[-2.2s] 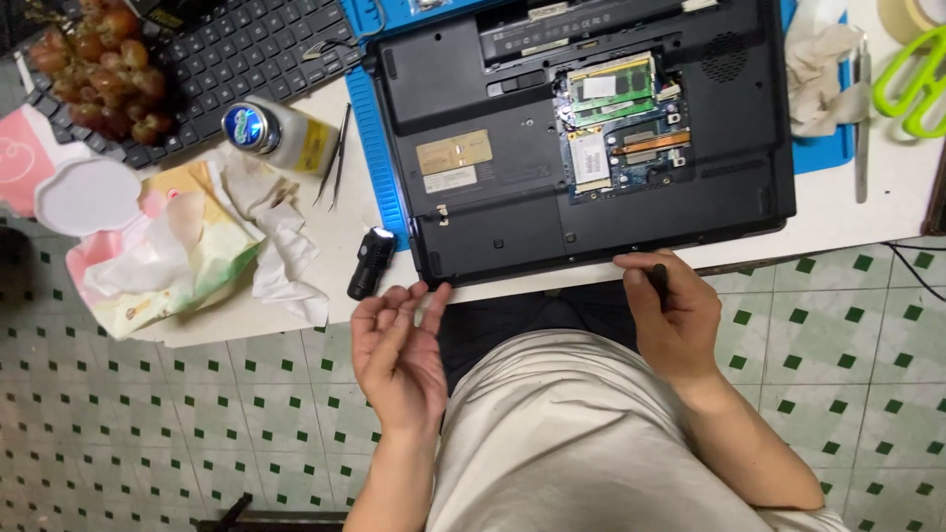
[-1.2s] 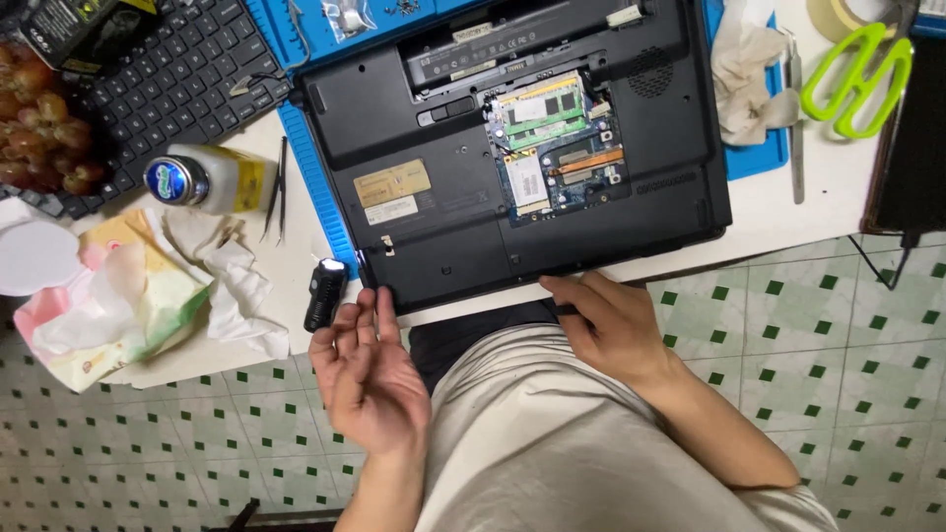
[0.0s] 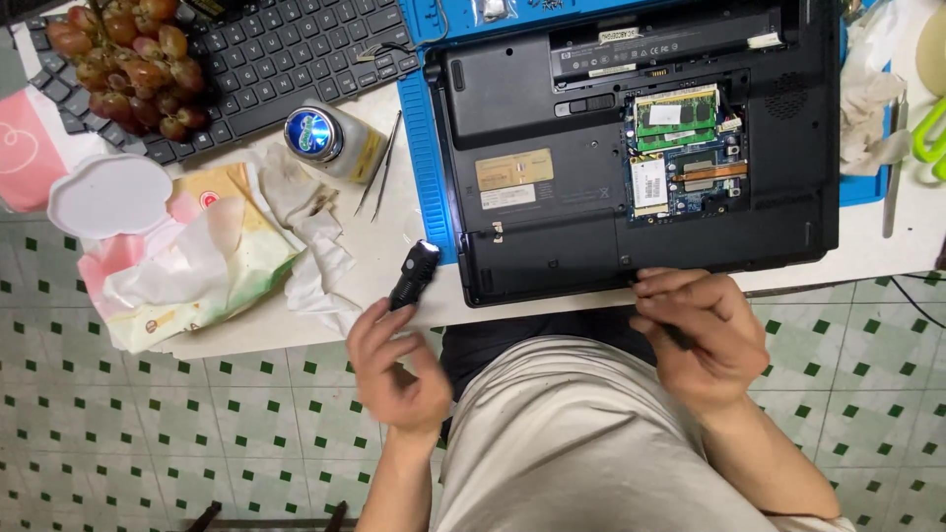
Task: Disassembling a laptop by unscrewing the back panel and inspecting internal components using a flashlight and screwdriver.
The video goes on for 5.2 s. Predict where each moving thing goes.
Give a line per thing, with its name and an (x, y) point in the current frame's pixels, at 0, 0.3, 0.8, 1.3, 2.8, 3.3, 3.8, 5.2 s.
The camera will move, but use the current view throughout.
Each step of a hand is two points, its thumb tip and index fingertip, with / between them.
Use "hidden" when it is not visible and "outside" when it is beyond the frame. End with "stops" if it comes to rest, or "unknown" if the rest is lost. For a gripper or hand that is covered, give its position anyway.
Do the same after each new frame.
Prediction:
black precision screwdriver: (668, 328) (606, 302) (632, 296) (663, 289) (601, 278) (547, 343) (522, 296) (509, 220)
left hand: (407, 341)/(418, 343) (482, 315)/(472, 310) (477, 317)/(470, 314) (474, 321)/(470, 320) (469, 322)/(469, 323) (472, 327)/(467, 322) (470, 327)/(464, 316) (486, 306)/(465, 299)
right hand: (633, 305)/(645, 307) (595, 291)/(589, 257) (576, 289)/(545, 271) (686, 304)/(644, 277) (599, 277)/(588, 273) (545, 359)/(535, 340) (501, 299)/(506, 295) (490, 219)/(499, 224)

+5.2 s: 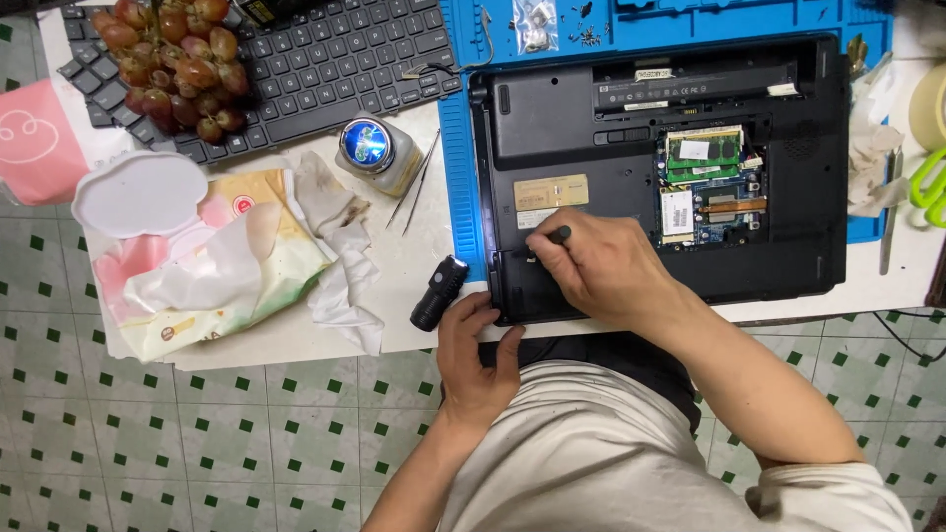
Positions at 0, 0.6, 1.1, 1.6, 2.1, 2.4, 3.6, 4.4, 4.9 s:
black precision screwdriver: (553, 238) (603, 238) (774, 313) (778, 331) (774, 310) (716, 383) (407, 231) (448, 213) (448, 213)
black curved-tip tweezers: (417, 182) (417, 182) (417, 182) (417, 182) (417, 182) (417, 182) (445, 191) (612, 385) (633, 336)
left hand: (515, 322)/(497, 314) (521, 319)/(501, 312) (573, 476)/(553, 478) (531, 443)/(500, 438) (485, 375)/(466, 365) (672, 382)/(668, 359) (403, 285)/(398, 276) (632, 412)/(619, 393) (608, 364)/(594, 341)
right hand: (535, 236)/(541, 241) (587, 224)/(583, 244) (781, 298)/(753, 299) (805, 337)/(760, 310) (791, 312)/(780, 303) (731, 399)/(708, 385) (470, 239)/(456, 227) (639, 404)/(607, 377) (651, 336)/(635, 331)

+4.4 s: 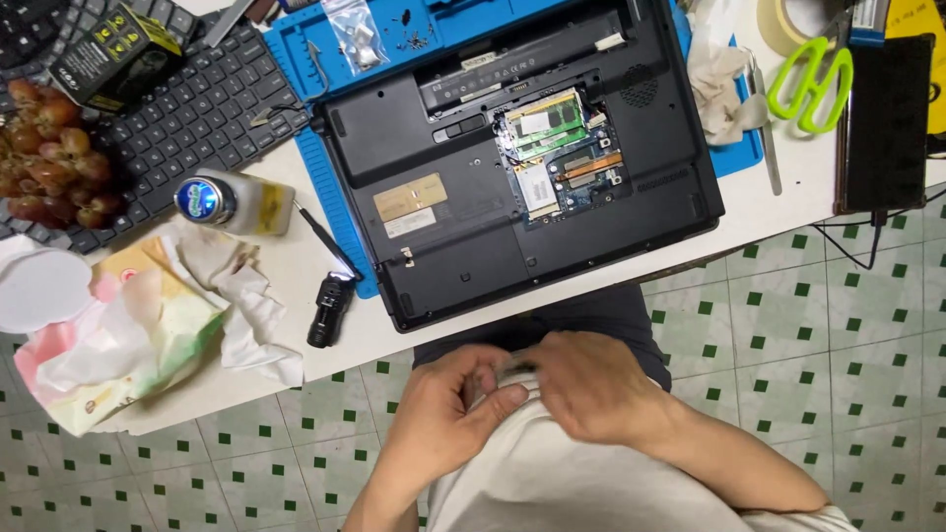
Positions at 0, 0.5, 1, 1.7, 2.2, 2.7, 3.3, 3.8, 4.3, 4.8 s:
black curved-tip tweezers: (520, 366) (541, 313) (532, 302) (535, 299) (533, 301) (547, 316) (525, 251) (519, 248) (521, 249) (528, 256)
left hand: (520, 391)/(513, 373) (503, 347)/(488, 328) (456, 310)/(455, 303) (432, 306)/(429, 300) (412, 308)/(410, 303) (410, 307)/(406, 303) (394, 286)/(397, 295) (390, 292)/(393, 298) (385, 282)/(392, 292) (382, 289)/(386, 295)
right hand: (544, 379)/(515, 359) (552, 310)/(544, 307) (539, 295)/(544, 309) (544, 287)/(549, 315) (540, 291)/(546, 318) (544, 293)/(541, 323) (531, 242)/(536, 248) (533, 239)/(534, 247) (529, 240)/(533, 249) (537, 249)/(542, 260)

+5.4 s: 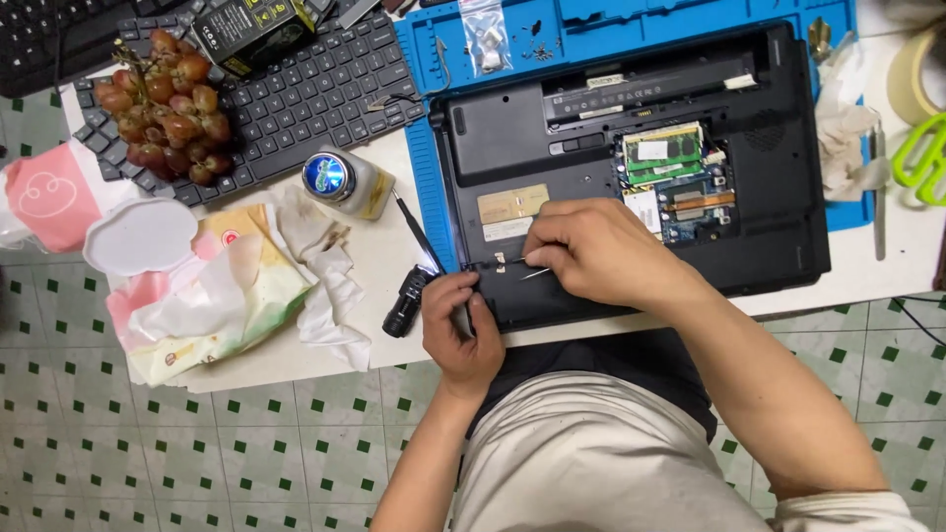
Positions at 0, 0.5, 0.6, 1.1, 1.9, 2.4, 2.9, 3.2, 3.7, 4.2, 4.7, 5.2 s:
black curved-tip tweezers: (538, 267) (532, 262) (532, 262) (527, 268) (529, 276) (618, 305) (566, 350) (578, 377) (583, 402) (536, 342) (535, 331) (528, 330)
left hand: (472, 293)/(473, 295) (468, 286)/(470, 295) (467, 286)/(469, 295) (467, 285)/(471, 294) (459, 296)/(467, 303) (466, 314)/(465, 323) (494, 332)/(473, 335) (508, 331)/(476, 329) (502, 327)/(471, 324) (493, 327)/(464, 320) stops
right hand: (525, 253)/(544, 258) (532, 251)/(547, 255) (535, 249)/(545, 256) (528, 255)/(533, 264) (522, 264)/(530, 271) (627, 291)/(621, 314) (573, 359)/(555, 346) (583, 388)/(569, 373) (577, 404)/(574, 403) (532, 344)/(533, 341) (530, 336)/(530, 325) (529, 333)/(527, 328)

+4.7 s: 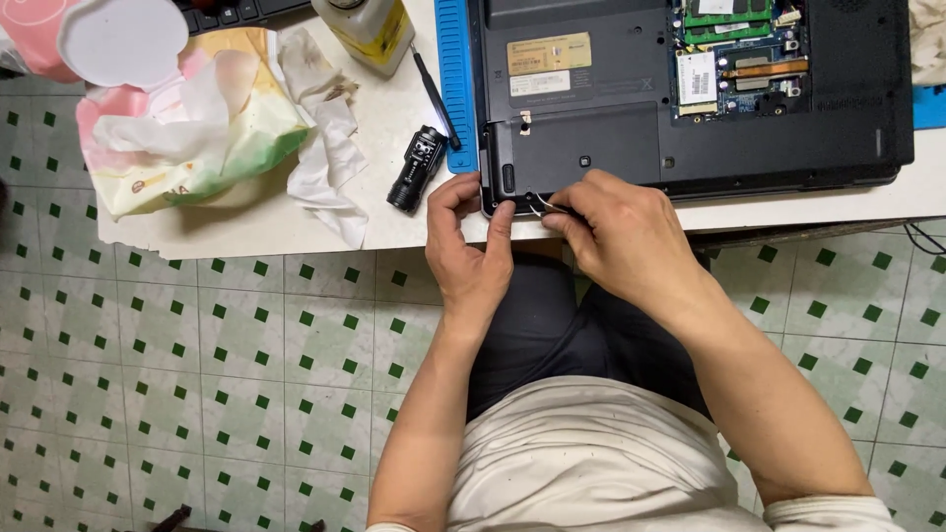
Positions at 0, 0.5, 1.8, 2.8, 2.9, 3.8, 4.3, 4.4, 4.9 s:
black curved-tip tweezers: (559, 210) (550, 212) (541, 217) (537, 217) (534, 216) (546, 211) (614, 180) (617, 163) (600, 79)
left hand: (509, 201)/(476, 185) (509, 200)/(478, 187) (507, 199)/(472, 192) (503, 196)/(472, 199) (502, 193)/(472, 200) (505, 192)/(470, 200) (504, 199)/(471, 202) (495, 197)/(470, 202) (451, 106)/(417, 105)
right hand: (552, 216)/(554, 202) (552, 217)/(550, 208) (537, 214)/(543, 222) (536, 210)/(545, 222) (538, 206)/(544, 224) (538, 206)/(544, 216) (580, 174)/(585, 179) (586, 149)/(587, 156) (586, 83)/(580, 51)

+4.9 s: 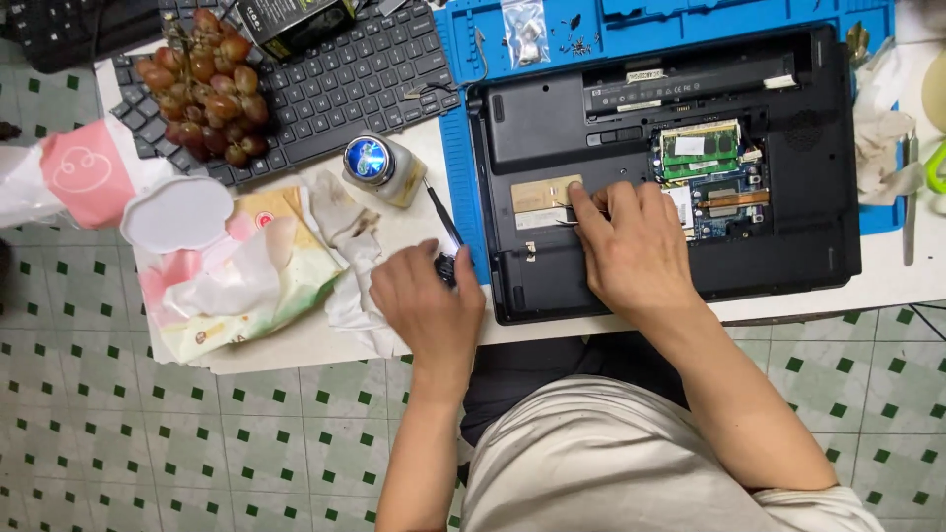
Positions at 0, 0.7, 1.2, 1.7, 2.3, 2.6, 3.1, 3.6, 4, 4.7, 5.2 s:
small black flashlight: (445, 267) (445, 267) (436, 285) (460, 321) (484, 354) (490, 352) (497, 366) (508, 377) (495, 364) (510, 367) (506, 369)
black precision screwdriver: (445, 219) (534, 272) (609, 318) (673, 329) (632, 300) (620, 289) (627, 290) (622, 304) (621, 303) (592, 305) (575, 313)
black curved-tip tweezers: (591, 217) (612, 225) stops
left hand: (464, 246)/(434, 245) (533, 333)/(522, 340) (455, 287)/(428, 275) (459, 337)/(455, 298) (502, 350)/(481, 351) (509, 367)/(493, 354) (501, 395)/(498, 367) (524, 386)/(508, 360) (509, 375)/(490, 349) (532, 378)/(509, 345) (528, 382)/(501, 348)
right hand: (580, 222)/(572, 195) (525, 310)/(513, 303) (584, 292)/(581, 289) (641, 314)/(639, 298) (613, 306)/(612, 278) (608, 297)/(606, 273) (611, 298)/(606, 278) (599, 307)/(605, 288) (601, 317)/(622, 278) (564, 321)/(618, 277) (571, 322)/(589, 308)

